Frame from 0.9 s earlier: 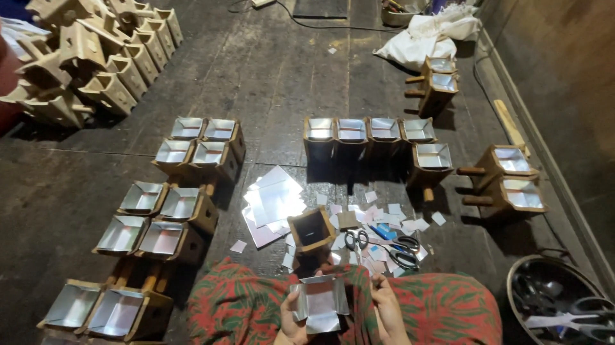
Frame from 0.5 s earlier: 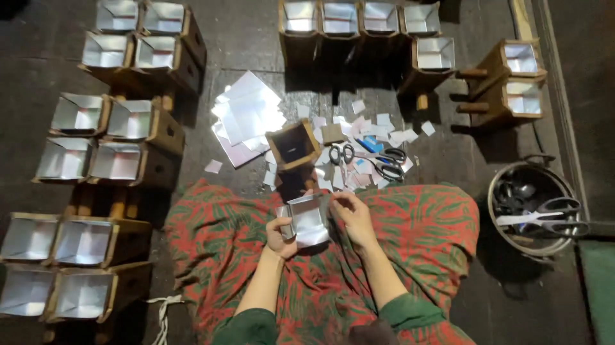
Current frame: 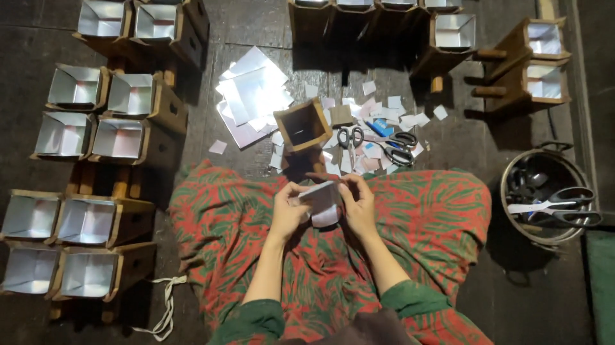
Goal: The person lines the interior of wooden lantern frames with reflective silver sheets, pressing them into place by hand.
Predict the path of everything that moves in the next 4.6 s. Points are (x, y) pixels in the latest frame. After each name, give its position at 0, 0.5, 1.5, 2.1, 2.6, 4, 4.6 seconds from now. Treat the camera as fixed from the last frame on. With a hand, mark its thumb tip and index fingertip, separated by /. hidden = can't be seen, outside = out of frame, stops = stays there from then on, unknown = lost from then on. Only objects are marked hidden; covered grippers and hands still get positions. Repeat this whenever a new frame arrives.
folded silver sheet liner: (322, 202) (318, 204) (317, 204) (320, 205) (310, 205) (306, 189) (319, 195)
left hand: (315, 202)/(311, 189) (317, 198)/(304, 204) (315, 198)/(308, 197) (313, 198)/(309, 197) (304, 200)/(296, 188) (316, 205)/(311, 195) (326, 197)/(316, 197)
right hand: (342, 183)/(342, 178) (346, 182)/(342, 179) (338, 184)/(345, 176) (338, 186)/(350, 180) (376, 174)/(379, 178) (347, 189)/(338, 187) (351, 186)/(356, 183)

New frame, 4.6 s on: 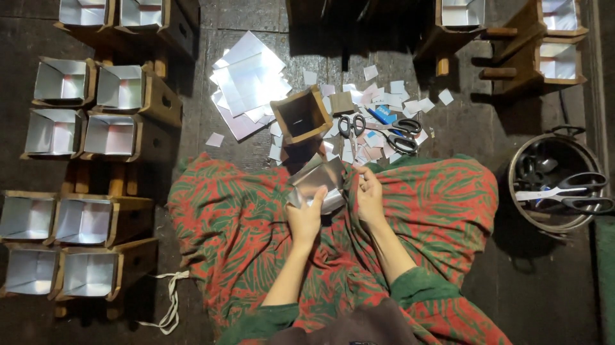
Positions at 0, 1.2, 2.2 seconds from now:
left hand: (326, 188)/(316, 188) (323, 193)/(300, 188) (327, 196)/(316, 194)
right hand: (351, 176)/(356, 172) (343, 186)/(351, 173) (345, 182)/(346, 168)

